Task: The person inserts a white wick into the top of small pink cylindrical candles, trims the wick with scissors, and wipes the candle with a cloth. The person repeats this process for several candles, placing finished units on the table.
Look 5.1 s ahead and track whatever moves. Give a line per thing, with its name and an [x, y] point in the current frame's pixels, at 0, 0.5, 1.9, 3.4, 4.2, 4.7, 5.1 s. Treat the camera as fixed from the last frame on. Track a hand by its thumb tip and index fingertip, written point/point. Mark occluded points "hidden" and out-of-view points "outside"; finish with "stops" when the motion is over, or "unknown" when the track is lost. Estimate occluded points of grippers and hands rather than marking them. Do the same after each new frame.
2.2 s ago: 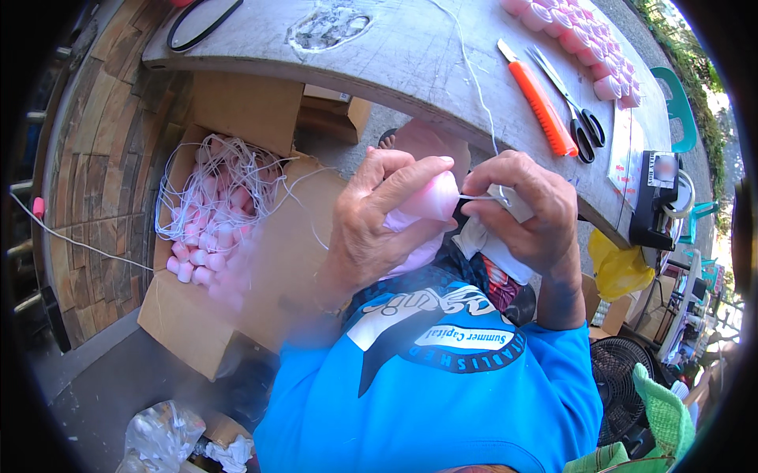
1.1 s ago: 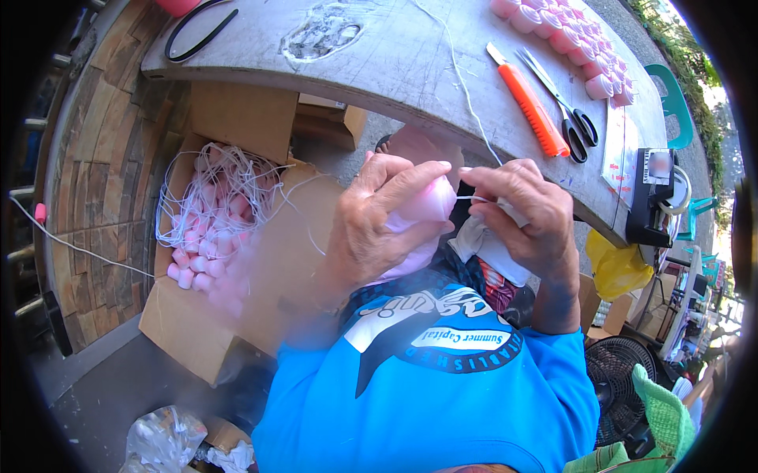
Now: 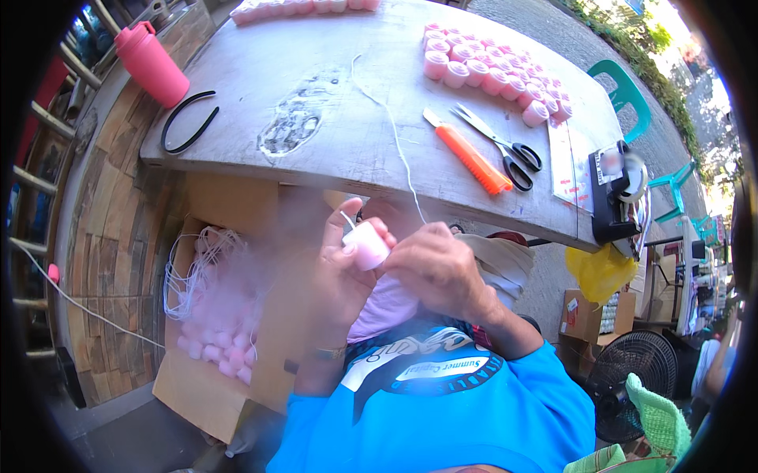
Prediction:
small pink candle: [366, 246] [377, 262] hidden [371, 244] [390, 270] [396, 280] [393, 288]
white wick string: [398, 148] [388, 153] [371, 170] [408, 162] [384, 169] [379, 185] [375, 190]
left hand: [348, 246]/[357, 201] [394, 255]/[398, 251] [401, 240]/[395, 232] [361, 228]/[362, 212] [356, 264]/[407, 231] [349, 284]/[430, 259] [355, 287]/[429, 265]
right hand: [395, 271]/[393, 261] [423, 218]/[430, 218] [412, 239]/[412, 232] [389, 261]/[381, 222] [460, 202]/[434, 179] [459, 208]/[432, 194] [456, 217]/[425, 206]

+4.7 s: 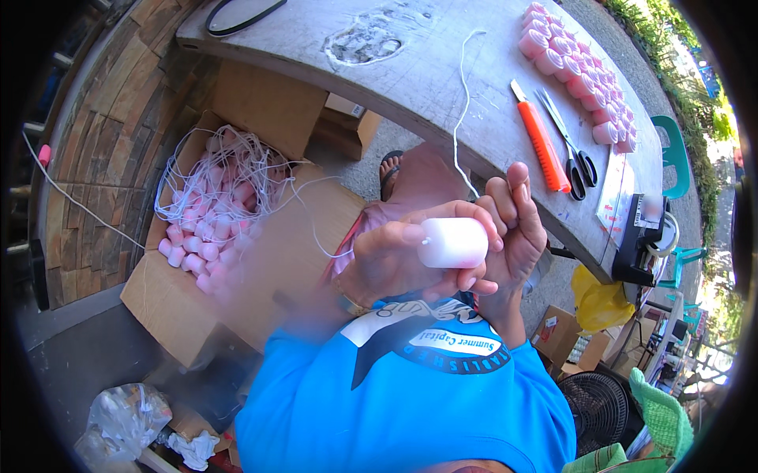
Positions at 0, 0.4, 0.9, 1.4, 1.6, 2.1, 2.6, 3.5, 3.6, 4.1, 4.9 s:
small pink candle: [454, 242] [446, 250] [434, 296] [364, 184] [380, 179] [400, 194] [406, 150] [395, 139] stops
white wick string: [456, 132] [455, 136] [460, 158] [491, 164] [464, 126] [450, 111] [445, 112] [452, 115] stops
thin metal rod: [626, 192] [626, 192] [626, 192] [626, 192] hidden hidden hidden [448, 200] stops
left hand: [402, 231]/[491, 231] [409, 236]/[484, 237] [408, 299]/[468, 294] [361, 190]/[369, 148] [404, 202]/[384, 149] [429, 205]/[411, 175] [390, 145]/[399, 112] [362, 124]/[390, 107] [360, 124]/[390, 109] [358, 125]/[391, 112] [363, 124]/[396, 115]
right hand: [530, 190]/[512, 164] [528, 198]/[504, 175] [515, 230]/[480, 226] [558, 204]/[548, 190] [597, 173]/[596, 164] [615, 189]/[617, 193] [524, 253]/[523, 226] [481, 258]/[476, 228] stops

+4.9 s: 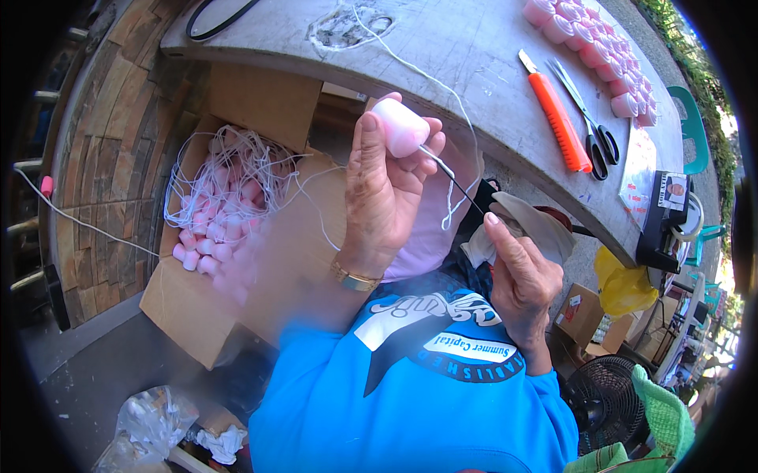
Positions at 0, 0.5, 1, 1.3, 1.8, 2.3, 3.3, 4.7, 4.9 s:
small pink candle: [399, 128] [409, 134] [464, 182] [477, 196] [474, 186] [416, 158] [455, 170] [483, 191] [481, 188]
white wick string: [455, 95] [453, 94] [452, 94] [452, 94] [449, 94] [475, 103] [352, 137] [334, 163] [334, 161]
black-handled scissors: [589, 121] [589, 121] [589, 121] [589, 121] [589, 121] [589, 121] [586, 116] [597, 214] [676, 317]
thin metal rod: [463, 190] [458, 198] [483, 223] [471, 217] [452, 207] [434, 199] [643, 164] stops
left hand: [356, 113]/[394, 99] [386, 122]/[405, 95] [480, 200]/[465, 139] [498, 216]/[478, 155] [491, 212]/[460, 148] [424, 170]/[391, 129] [473, 189]/[462, 146] [509, 187]/[496, 174] [497, 175]/[489, 171]
right hand: [497, 248]/[489, 215] [493, 256]/[486, 225] [481, 248]/[478, 223] [482, 240]/[479, 219] [479, 219]/[481, 209] [445, 211]/[445, 202] [585, 141]/[598, 116] [551, 195]/[570, 183] [636, 234]/[636, 210]

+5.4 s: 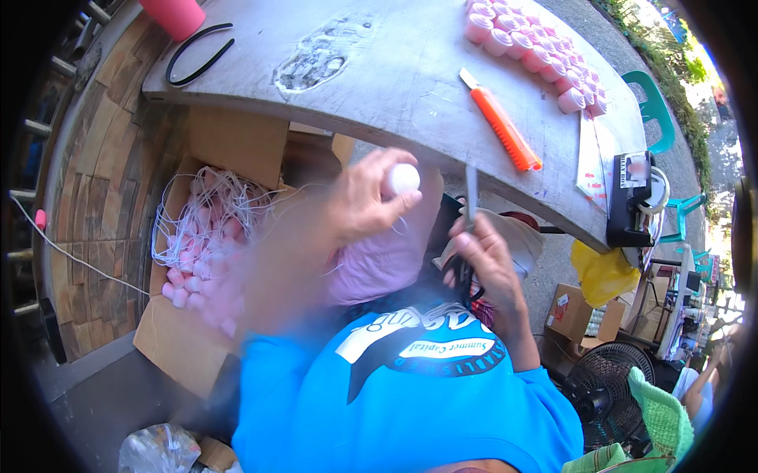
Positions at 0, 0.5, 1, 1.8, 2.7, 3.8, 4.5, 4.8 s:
small pink candle: [402, 180] [377, 163] [350, 145] [318, 156] [332, 162] [326, 141] outside [566, 20]
white wick string: [320, 138] [339, 87] [359, 42] [335, 65] [333, 62] [342, 39] stops
black-handled scissors: [468, 231] [436, 275] [429, 233] [394, 202] [393, 198] [491, 174] [556, 156] [560, 158]
right hand: [461, 234]/[455, 230] [451, 307]/[421, 290] [438, 265]/[411, 240] [397, 238]/[386, 207] [394, 230]/[386, 207] [489, 190]/[486, 132] [563, 179]/[570, 167] [539, 169]/[549, 156]

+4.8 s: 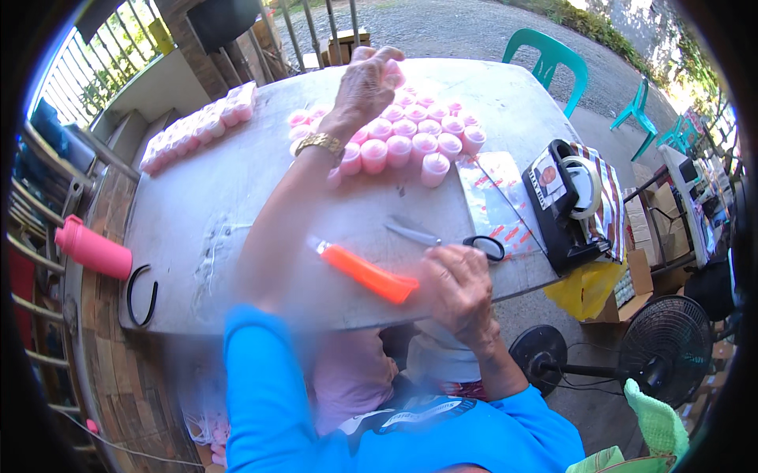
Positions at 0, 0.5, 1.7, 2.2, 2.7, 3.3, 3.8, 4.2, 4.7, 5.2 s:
small pink candle: hidden hidden hidden hidden [312, 412] [477, 349] [488, 358] [479, 355] [434, 371] [431, 371]
white cloth: [441, 356] [441, 356] [441, 356] [441, 356] [441, 356] [441, 356] [430, 344] [412, 358] [416, 374] [422, 373]
left hand: [400, 75]/[402, 56] [444, 75]/[436, 70] [240, 447]/[229, 445] [260, 450]/[239, 441] [314, 417]/[302, 399] [403, 350]/[407, 333] [399, 328]/[413, 318] [411, 335]/[436, 326] [426, 377]/[433, 339] [396, 358]/[414, 337]
right hand: [431, 275]/[432, 259] [431, 277]/[434, 259] [458, 320]/[454, 310] [462, 323]/[453, 307] [394, 392]/[382, 365] [479, 350]/[470, 328] [512, 359]/[492, 329] [477, 366]/[492, 351] [460, 385]/[470, 330] [432, 408]/[448, 362]

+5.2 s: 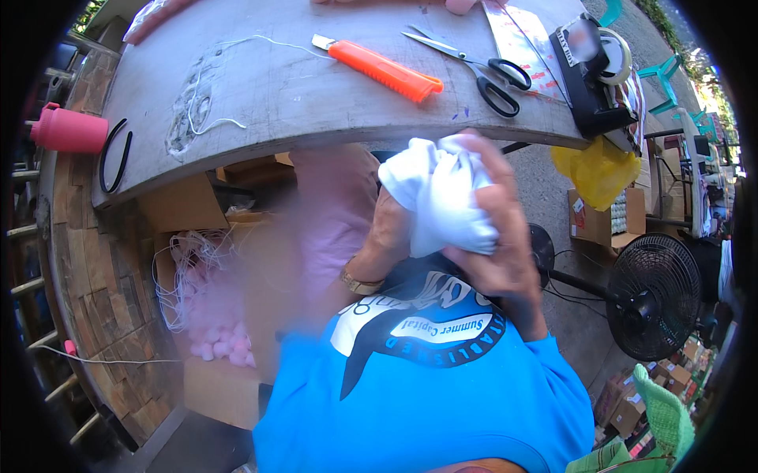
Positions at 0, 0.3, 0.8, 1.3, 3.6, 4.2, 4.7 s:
small pink candle: [445, 205] [442, 205] [437, 206] [438, 194] [278, 220] [283, 229] [273, 238]
white cloth: [441, 195] [424, 192] [459, 194] [458, 195] [344, 245] stops
left hand: [409, 174]/[428, 158] [416, 171]/[429, 164] [408, 173]/[432, 160] [411, 162]/[449, 167] [250, 213]/[270, 206] [314, 235]/[239, 212] [304, 239]/[221, 225]
right hand: [453, 242]/[480, 172] [411, 218]/[437, 188] [496, 174]/[478, 146] [479, 167]/[484, 147] [339, 156]/[329, 152] [339, 151]/[329, 148] [331, 160]/[321, 157]

